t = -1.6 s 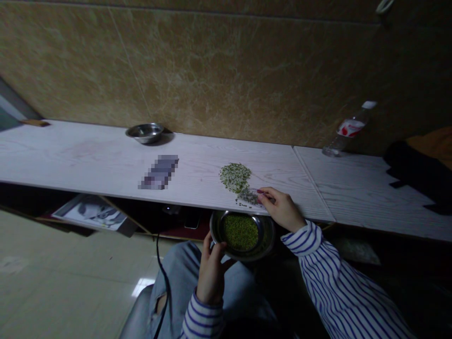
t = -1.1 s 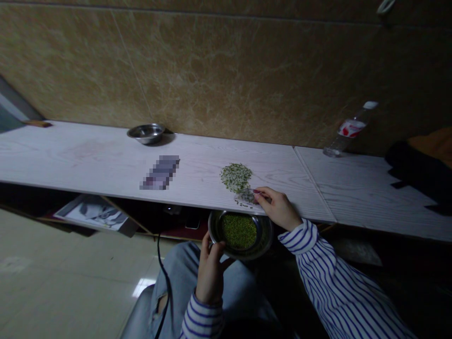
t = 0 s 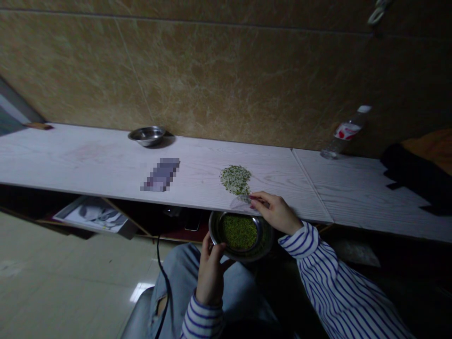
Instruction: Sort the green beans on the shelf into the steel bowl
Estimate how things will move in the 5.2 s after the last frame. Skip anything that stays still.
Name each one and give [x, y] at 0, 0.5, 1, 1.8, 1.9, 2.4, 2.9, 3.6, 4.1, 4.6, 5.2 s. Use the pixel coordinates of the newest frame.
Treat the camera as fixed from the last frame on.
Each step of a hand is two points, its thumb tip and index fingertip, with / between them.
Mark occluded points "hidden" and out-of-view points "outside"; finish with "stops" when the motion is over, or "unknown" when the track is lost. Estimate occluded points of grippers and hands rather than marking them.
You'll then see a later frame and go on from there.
steel bowl holding green beans: [241, 234] [233, 237] [249, 244] [253, 244] stops
clear plastic scraper: [241, 203] [264, 196] [275, 197] [273, 194] [273, 194] [272, 196] [274, 198] [272, 201] [270, 202] [270, 203] [268, 205]
left hand: [223, 242]/[217, 228] [217, 245]/[213, 233] [229, 248]/[224, 237] [231, 248]/[227, 235] stops
right hand: [253, 202]/[248, 197] [276, 199]/[272, 193] [288, 199]/[284, 194] [285, 195]/[281, 190] [284, 194]/[279, 190] [284, 196]/[279, 192] [286, 198]/[281, 194] [283, 201]/[278, 197] [281, 202]/[276, 199] stops

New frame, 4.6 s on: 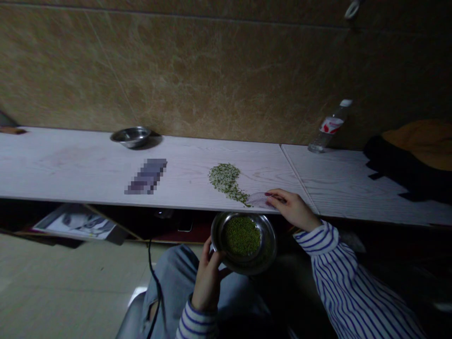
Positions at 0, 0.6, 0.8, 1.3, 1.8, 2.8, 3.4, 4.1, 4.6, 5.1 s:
clear plastic scraper: [258, 200] [256, 201] [255, 201] [259, 200] [256, 199] [250, 186] [252, 189] [261, 187] [263, 191] [261, 196]
right hand: [268, 198]/[263, 195] [266, 200]/[261, 196] [265, 201]/[261, 197] [270, 199]/[266, 195] [265, 199]/[261, 195] [259, 186]/[256, 182] [262, 189]/[258, 186] [270, 187]/[267, 184] [272, 191]/[270, 188] [271, 195]/[268, 192]

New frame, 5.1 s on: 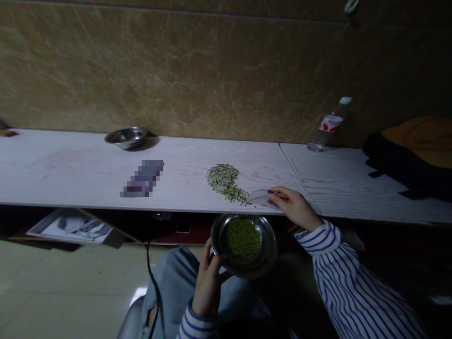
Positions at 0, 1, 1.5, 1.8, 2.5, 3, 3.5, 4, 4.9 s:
right hand: [270, 196]/[267, 192] [271, 201]/[268, 197] [272, 202]/[270, 198] [273, 202]/[270, 199] [271, 205]/[268, 202] [271, 203]/[268, 200] [272, 200]/[269, 197] [270, 199]/[267, 195] [266, 201]/[264, 198]

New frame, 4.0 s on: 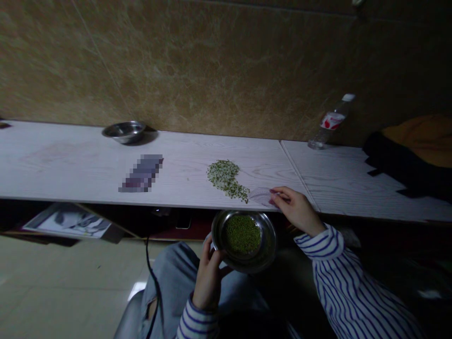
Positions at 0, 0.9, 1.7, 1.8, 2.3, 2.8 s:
steel bowl holding green beans: [244, 240] [243, 240] [243, 240] [242, 240] [241, 239] [235, 237]
clear plastic scraper: [261, 196] [257, 198] [254, 197] [254, 197] [255, 196] [243, 198]
left hand: [224, 246]/[217, 232] [222, 245]/[216, 232] [222, 245]/[216, 232] [221, 244]/[216, 231] [220, 244]/[214, 231] [215, 246]/[207, 230]
right hand: [272, 196]/[268, 192] [267, 198]/[265, 195] [264, 197]/[261, 194] [263, 198]/[260, 195] [263, 197]/[260, 193] [253, 198]/[249, 194]

